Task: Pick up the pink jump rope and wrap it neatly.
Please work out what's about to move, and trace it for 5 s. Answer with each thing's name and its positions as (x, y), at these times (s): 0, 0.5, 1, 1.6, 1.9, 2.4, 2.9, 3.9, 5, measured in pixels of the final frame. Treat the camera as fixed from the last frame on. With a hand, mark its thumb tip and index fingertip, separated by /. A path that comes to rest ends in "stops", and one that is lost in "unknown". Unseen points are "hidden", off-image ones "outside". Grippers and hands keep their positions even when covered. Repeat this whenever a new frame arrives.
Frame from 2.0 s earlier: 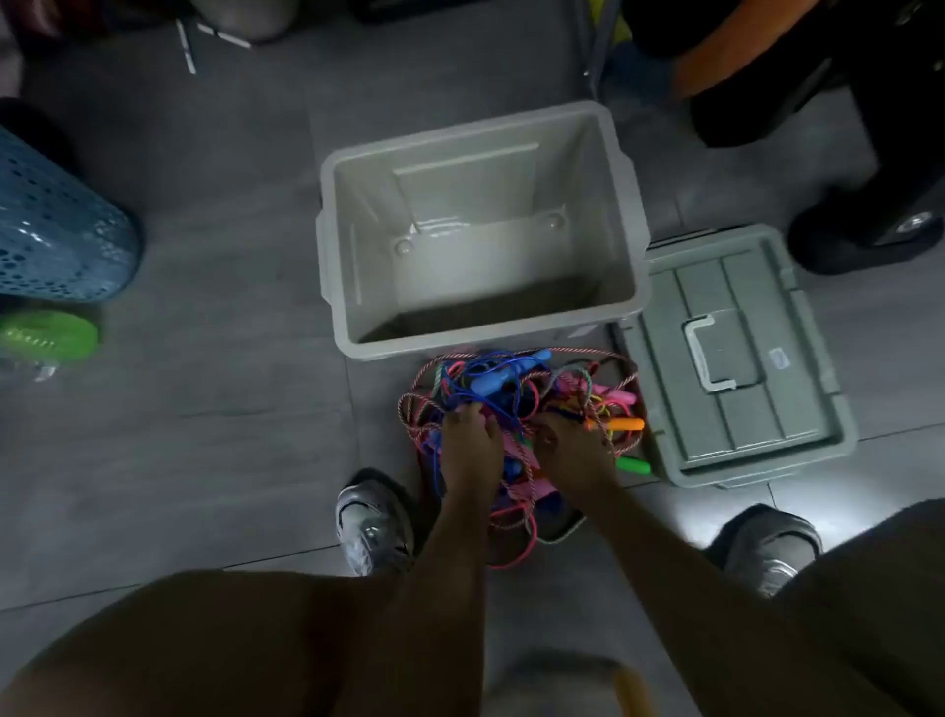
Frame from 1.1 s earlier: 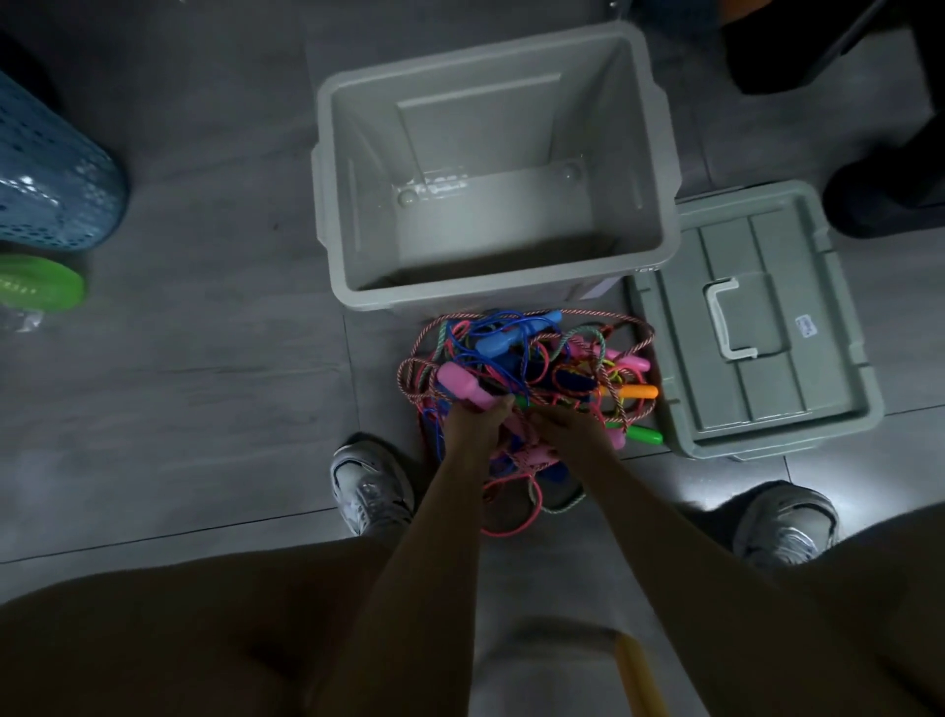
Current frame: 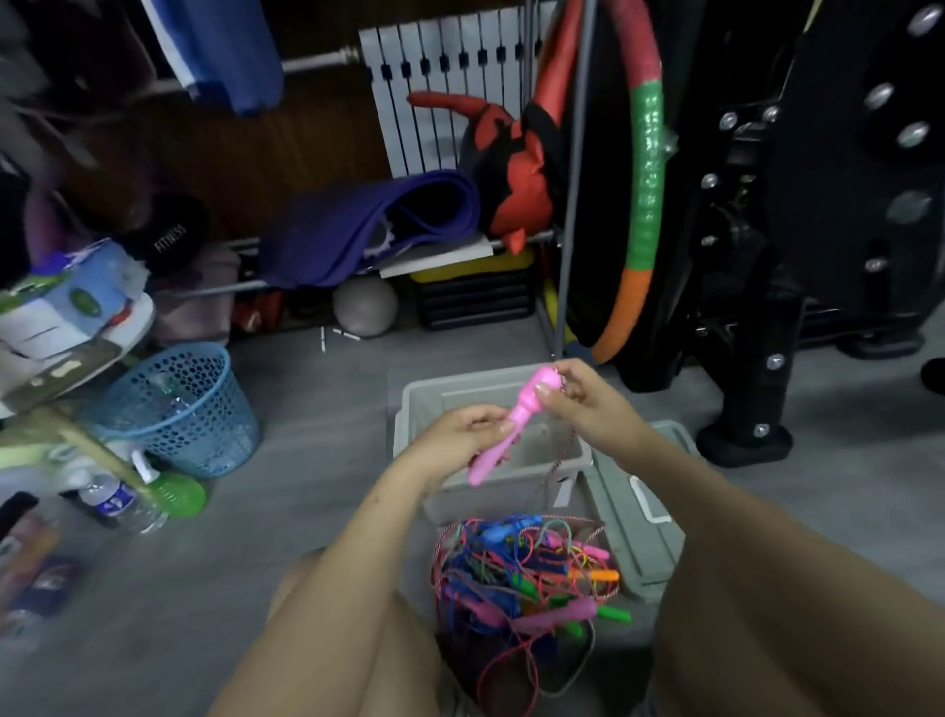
pink jump rope with striped cord: (520, 417) (479, 421) (511, 435) (500, 425) (437, 414) (517, 427) stops
left hand: (511, 428)/(520, 421) (485, 387)/(489, 390) (546, 413)/(552, 398) (507, 370)/(517, 380) (439, 363)/(443, 372) (547, 417)/(544, 408) (548, 420)/(543, 421) (553, 428)/(550, 420) (547, 436)/(536, 424)
right hand: (533, 390)/(535, 383) (560, 383)/(572, 401) (551, 356)/(540, 371) (537, 387)/(517, 416) (568, 422)/(580, 442) (543, 378)/(529, 380) (551, 368)/(542, 369) (542, 369)/(533, 378) (538, 363)/(536, 382)

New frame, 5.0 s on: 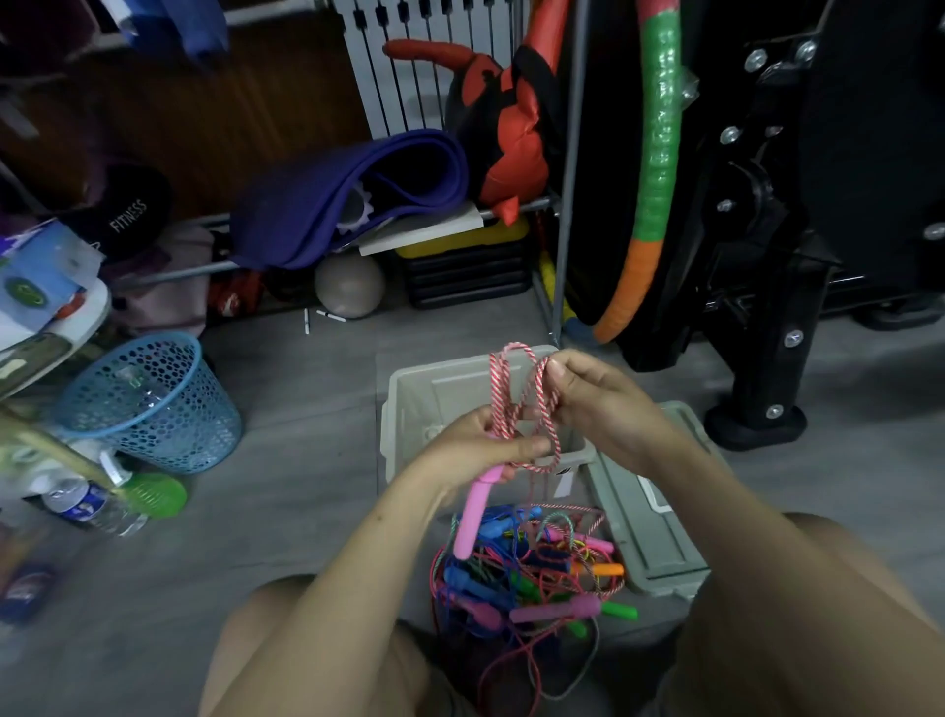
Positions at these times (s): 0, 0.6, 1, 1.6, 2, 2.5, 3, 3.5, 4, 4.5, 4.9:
pink jump rope with striped cord: (509, 432) (509, 428) (515, 432) (492, 424) (423, 412) (513, 438) (477, 414) (434, 405) (495, 413) (420, 388) (476, 406)
left hand: (548, 450)/(535, 430) (555, 430)/(538, 438) (568, 434)/(542, 445) (524, 411)/(523, 417) (447, 388)/(450, 389) (564, 465)/(547, 451) (515, 398)/(505, 412) (478, 399)/(459, 410) (535, 416)/(529, 424) (458, 379)/(445, 397) (520, 417)/(512, 418)
right hand: (536, 364)/(534, 386) (542, 351)/(531, 355) (534, 361)/(521, 358) (545, 369)/(524, 383) (543, 458)/(552, 475) (544, 380)/(530, 374) (535, 384)/(534, 387) (548, 416)/(557, 438) (546, 356)/(539, 363) (542, 440)/(535, 443) (523, 354)/(511, 349)

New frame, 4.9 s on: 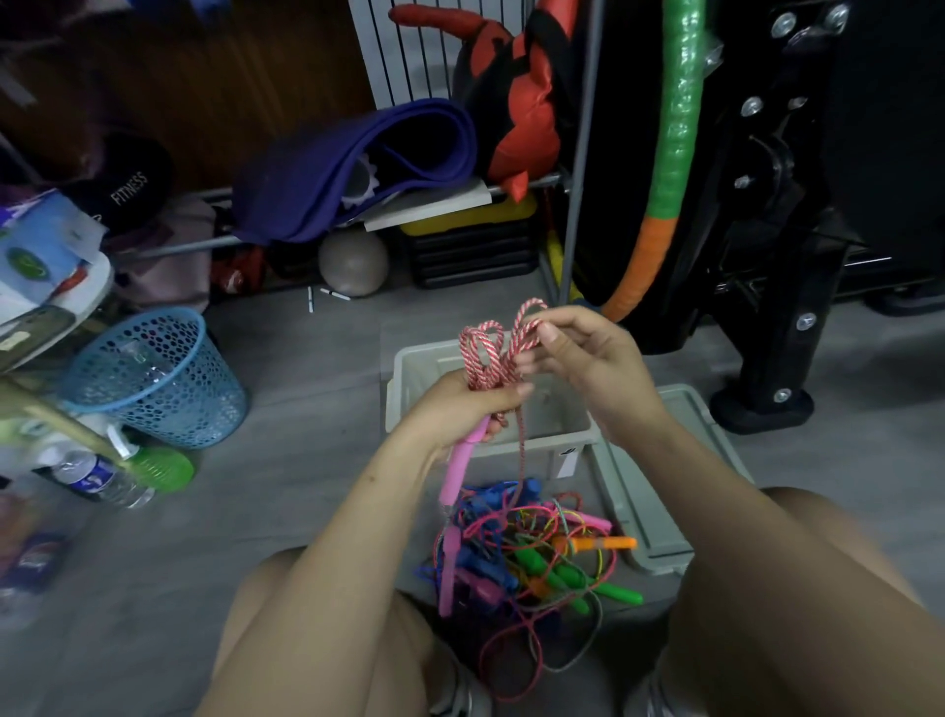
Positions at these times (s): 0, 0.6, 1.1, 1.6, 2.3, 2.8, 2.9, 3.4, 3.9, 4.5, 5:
pink jump rope with striped cord: (486, 381) (415, 351) (487, 381) (420, 350) (487, 373) (427, 361) (418, 364) (516, 448) (512, 432) (550, 423) (566, 402)
left hand: (530, 393)/(521, 394) (444, 338)/(440, 355) (524, 379)/(523, 391) (442, 320)/(447, 336) (523, 362)/(527, 374) (428, 306)/(434, 325) (417, 310)/(423, 330) (511, 412)/(519, 408) (522, 378)/(527, 380) (552, 392)/(521, 340) (585, 433)/(590, 442)
right hand: (535, 328)/(523, 322) (532, 404)/(539, 423) (552, 334)/(545, 325) (540, 424)/(543, 438) (559, 333)/(553, 333) (529, 445)/(514, 437) (530, 442)/(521, 432) (531, 395)/(528, 386) (544, 370)/(535, 369) (554, 355)/(540, 365) (567, 339)/(567, 336)

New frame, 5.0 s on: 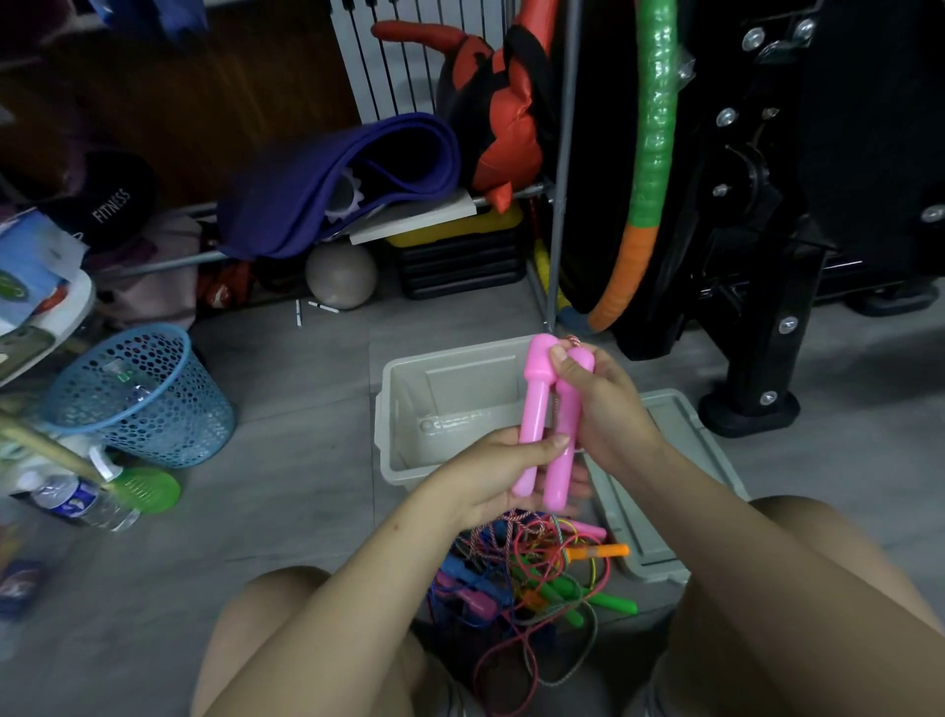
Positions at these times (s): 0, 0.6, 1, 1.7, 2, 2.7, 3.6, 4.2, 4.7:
pink jump rope with striped cord: (551, 414) (539, 417) (538, 416) (472, 366) (507, 385) (484, 392) (517, 414) (523, 387) (486, 370)
left hand: (569, 444)/(575, 453) (550, 463)/(565, 463) (557, 430)/(568, 448) (489, 387)/(512, 402) (512, 415)/(533, 433) (483, 424)/(482, 432) (499, 458)/(510, 461) (518, 419)/(522, 341) (484, 391)/(485, 345)
right hand: (550, 350)/(550, 347) (544, 357)/(540, 355) (542, 355)/(537, 361) (549, 347)/(520, 346) (555, 344)/(525, 357) (507, 415)/(506, 410) (542, 346)/(508, 381) (516, 360)/(518, 383) (511, 406)/(528, 413)

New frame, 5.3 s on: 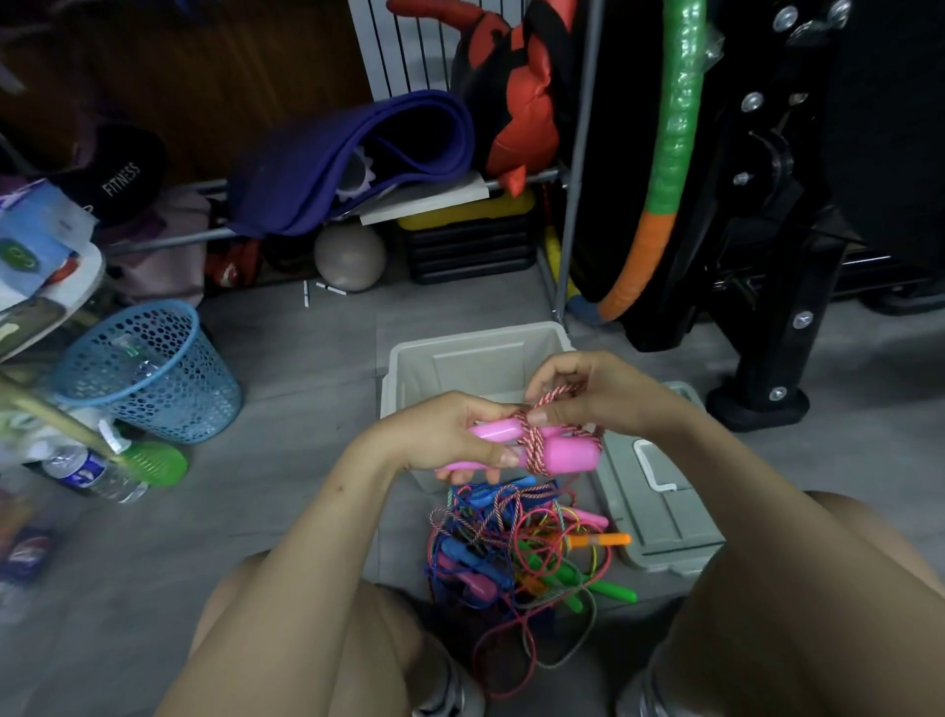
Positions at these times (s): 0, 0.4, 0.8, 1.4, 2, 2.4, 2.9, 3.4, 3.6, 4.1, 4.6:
pink jump rope with striped cord: (532, 444) (518, 429) (511, 430) (543, 436) (535, 409) (496, 357) (495, 371) (541, 434) (545, 434) (546, 415) (539, 408)
left hand: (518, 458)/(529, 441) (505, 448)/(521, 416) (497, 446)/(514, 412) (518, 465)/(551, 418) (524, 433)/(539, 353) (491, 380)/(492, 330) (489, 396)/(497, 355) (526, 455)/(538, 435) (527, 461)/(523, 446) (536, 447)/(539, 349) (527, 432)/(545, 354)
right hand: (525, 425)/(528, 403) (518, 403)/(533, 399) (530, 421)/(544, 415) (533, 389)/(539, 387) (539, 378)/(523, 380) (516, 391)/(516, 403) (507, 411)/(513, 411) (513, 407)/(541, 380) (522, 407)/(543, 385) (542, 369)/(525, 373) (545, 354)/(532, 364)

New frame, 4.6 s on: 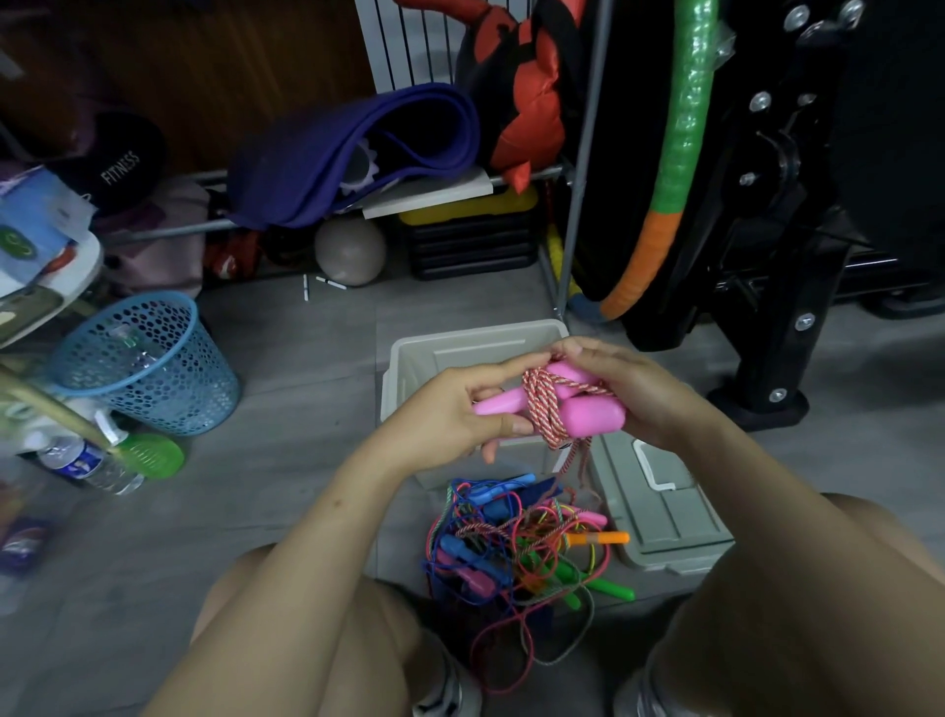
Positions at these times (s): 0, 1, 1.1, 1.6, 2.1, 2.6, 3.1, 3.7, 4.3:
pink jump rope with striped cord: (546, 405) (525, 363) (525, 362) (526, 397) (560, 442) (549, 414) (545, 411) (525, 374) (520, 364)
left hand: (534, 429)/(553, 351) (520, 391)/(500, 329) (521, 389)/(499, 332) (518, 424)/(523, 355) (532, 466)/(564, 384) (533, 436)/(554, 342) (533, 427)/(559, 364) (516, 397)/(526, 328) (518, 382)/(516, 329)
right hand: (554, 350)/(539, 361) (532, 377)/(527, 411) (536, 381)/(534, 411) (535, 400)/(549, 387) (559, 420)/(571, 397) (552, 389)/(538, 373) (555, 414)/(536, 377) (516, 393)/(512, 385) (537, 368)/(529, 408)

